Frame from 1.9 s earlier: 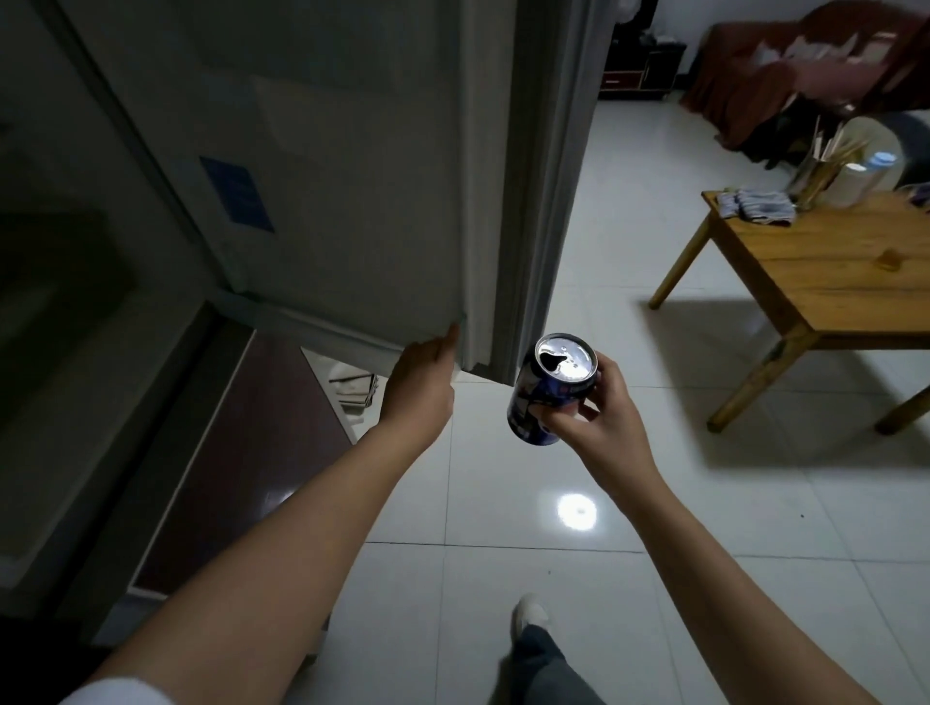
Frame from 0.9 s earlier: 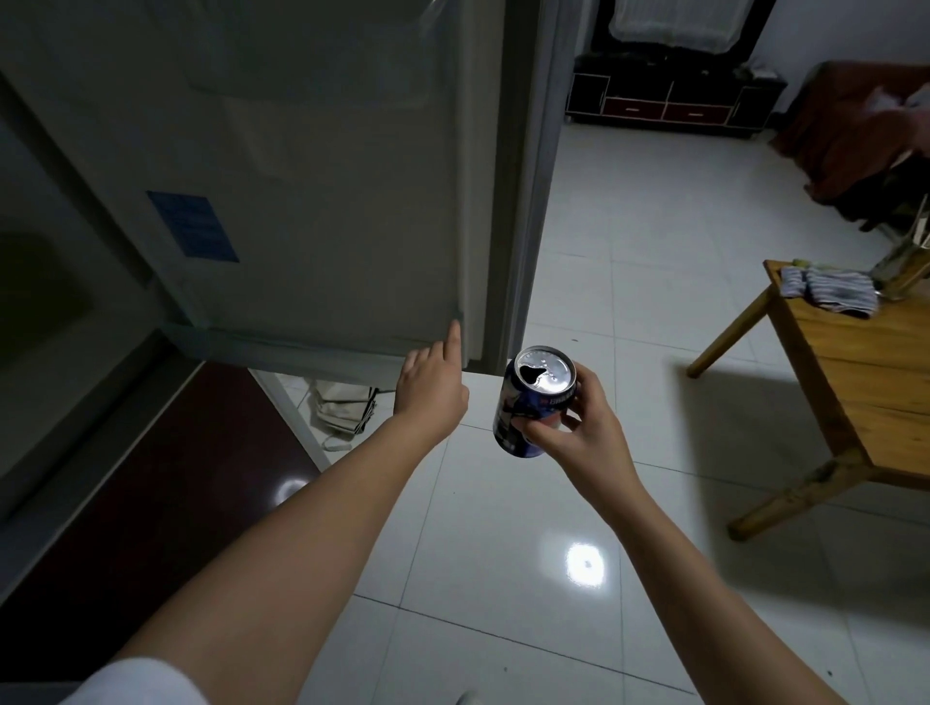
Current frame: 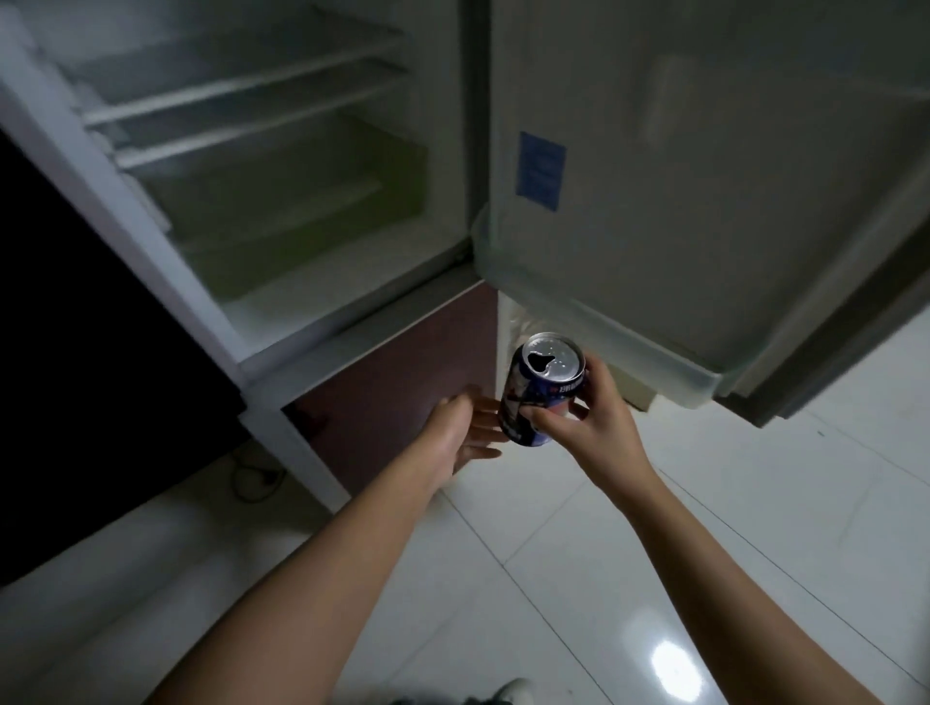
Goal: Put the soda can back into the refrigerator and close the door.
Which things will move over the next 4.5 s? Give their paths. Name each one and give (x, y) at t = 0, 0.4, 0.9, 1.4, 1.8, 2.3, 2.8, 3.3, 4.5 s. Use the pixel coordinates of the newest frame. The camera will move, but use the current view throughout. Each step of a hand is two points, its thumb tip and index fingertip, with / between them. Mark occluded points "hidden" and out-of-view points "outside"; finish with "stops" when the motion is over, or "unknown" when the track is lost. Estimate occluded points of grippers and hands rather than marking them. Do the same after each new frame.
blue Pepsi can: (542, 388) (350, 426) (210, 383) (250, 115) outside outside outside outside outside
left hand: (479, 390)/(504, 411) (318, 429)/(358, 436) (230, 387)/(268, 398) (234, 184)/(270, 195) (186, 30)/(218, 39) outside outside outside (262, 168)/(245, 163)
right hand: (521, 411)/(552, 348) (357, 450)/(383, 365) (238, 400)/(286, 309) (258, 145)/(285, 76) outside outside outside outside (323, 130)/(328, 119)

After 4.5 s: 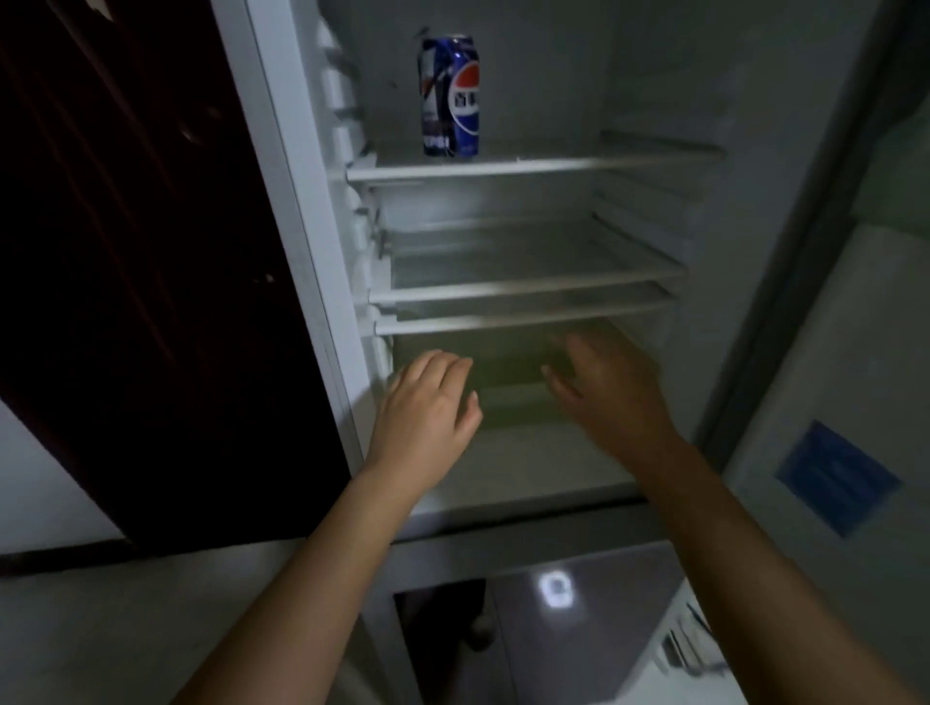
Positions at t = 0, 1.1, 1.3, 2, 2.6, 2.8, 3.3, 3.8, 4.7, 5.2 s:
maroon upper refrigerator door: (850, 407) (850, 407) (850, 407) (850, 407) outside outside hidden hidden (604, 666) (498, 405)
left hand: (471, 395)/(460, 373) outside outside outside outside outside outside outside outside (319, 654)/(361, 665)
right hand: (549, 370)/(558, 352) outside unknown

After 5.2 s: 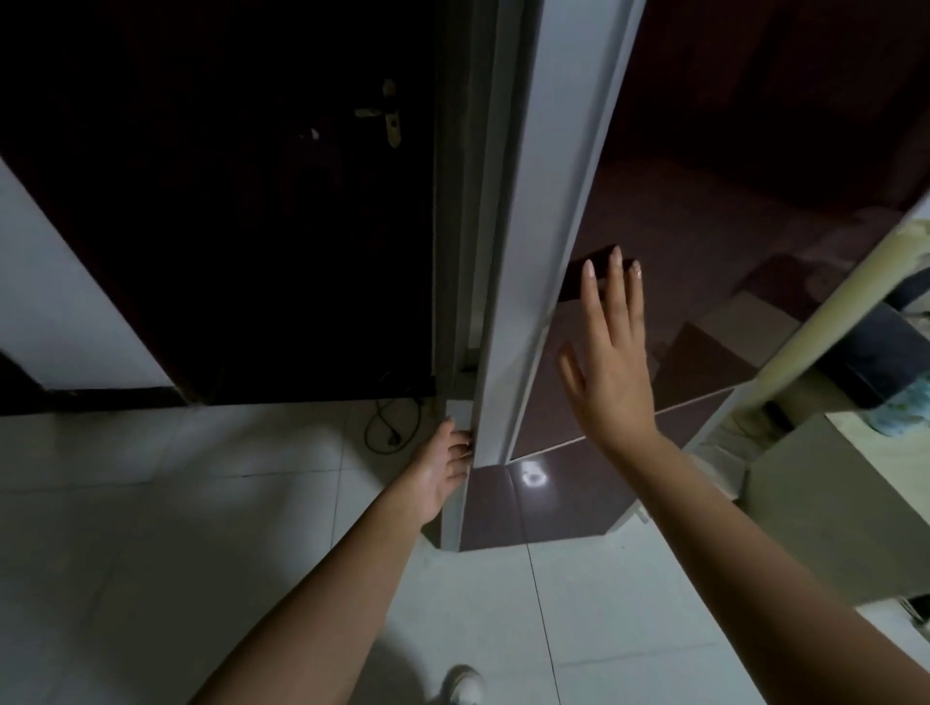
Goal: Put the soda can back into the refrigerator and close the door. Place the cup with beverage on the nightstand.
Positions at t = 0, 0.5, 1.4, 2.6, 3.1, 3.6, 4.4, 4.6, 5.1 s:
maroon upper refrigerator door: (697, 189) (640, 154) (629, 232) stops
left hand: (455, 423)/(480, 439) (439, 353)/(458, 366) (473, 417)/(486, 404) unknown
right hand: (571, 336)/(595, 258) (527, 277)/(536, 214) (546, 428)/(568, 385) unknown

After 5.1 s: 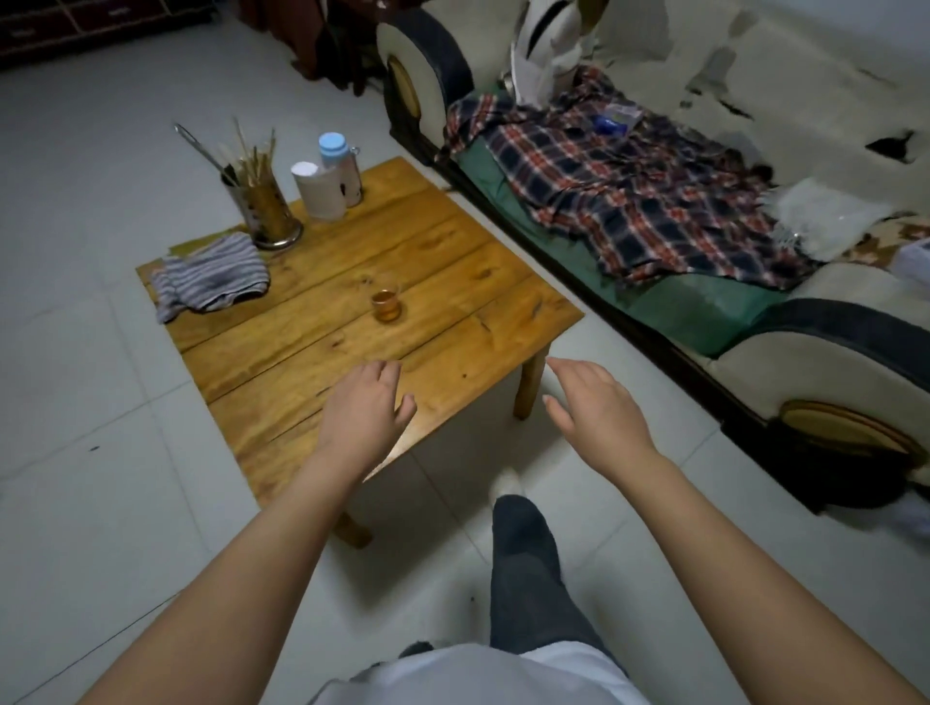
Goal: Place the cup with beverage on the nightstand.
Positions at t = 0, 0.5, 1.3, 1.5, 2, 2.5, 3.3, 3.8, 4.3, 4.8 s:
clear plastic cup of amber beverage: (384, 301) (384, 301) (384, 301) (384, 301) (384, 297) (372, 248) (283, 370) outside outside outside
left hand: (412, 388)/(397, 362) (385, 286)/(360, 278) (370, 318)/(351, 313) (372, 331)/(351, 320) (369, 339)/(349, 323) (351, 295)/(356, 292) (254, 423)/(279, 402) outside outside outside
right hand: (546, 394)/(549, 354) (486, 250)/(477, 225) (419, 294)/(408, 270) (403, 312)/(390, 276) (379, 312)/(375, 278) (369, 269)/(363, 224) (304, 403)/(251, 349) outside outside outside

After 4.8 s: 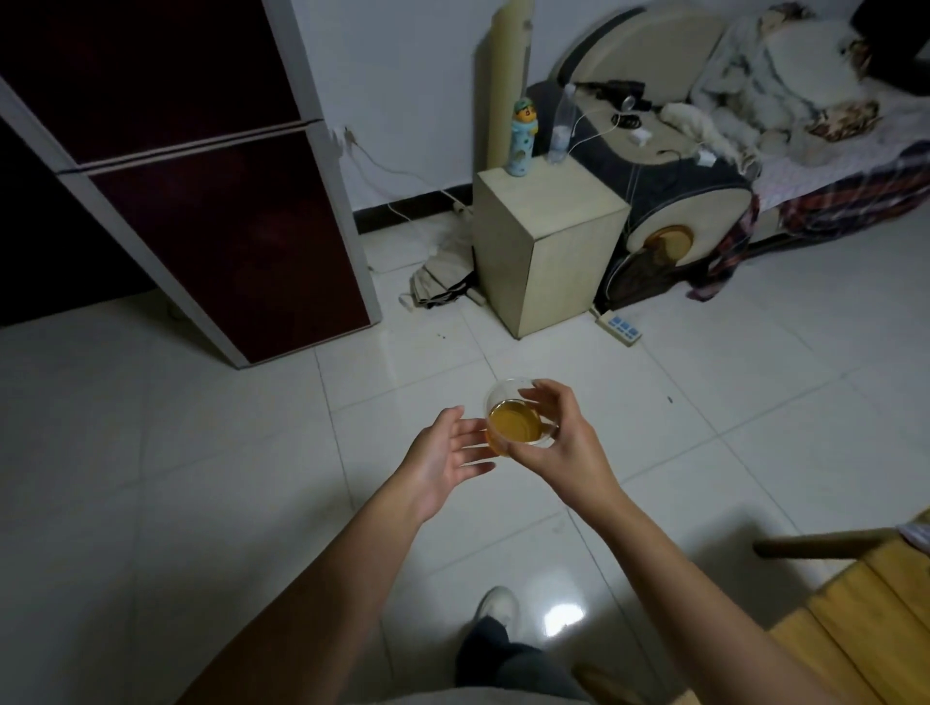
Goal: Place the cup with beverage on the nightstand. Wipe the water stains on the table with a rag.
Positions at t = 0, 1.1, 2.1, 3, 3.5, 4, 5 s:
clear plastic cup of amber beverage: (519, 416) (563, 161) (578, 135) (558, 182) stops
left hand: (462, 411)/(492, 428) (534, 169)/(546, 180) (555, 138)/(568, 139) (543, 180)/(552, 179) (543, 178)/(548, 185) (565, 115)/(558, 115) (623, 105)/(630, 103)
right hand: (490, 439)/(528, 383) (545, 164)/(572, 144) (571, 137)/(581, 123) (551, 180)/(561, 172) (561, 186)/(565, 175) (608, 122)/(613, 110) (653, 148)/(679, 135)

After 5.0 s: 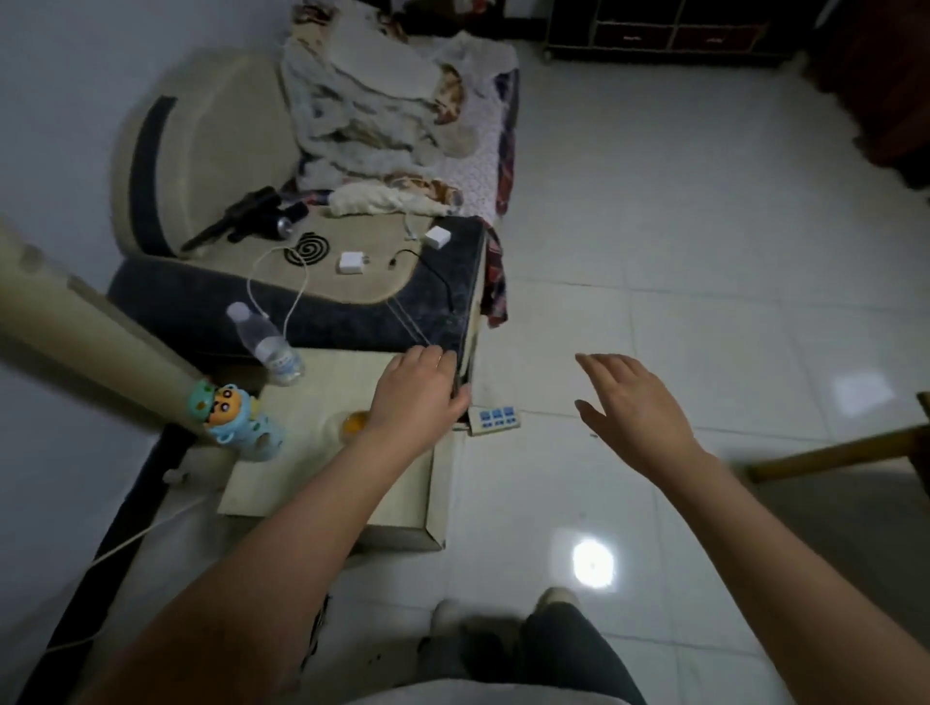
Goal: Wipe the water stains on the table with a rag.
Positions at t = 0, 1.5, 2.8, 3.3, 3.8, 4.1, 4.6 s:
left hand: (466, 379)/(450, 351) outside unknown
right hand: (581, 408)/(583, 359) outside unknown

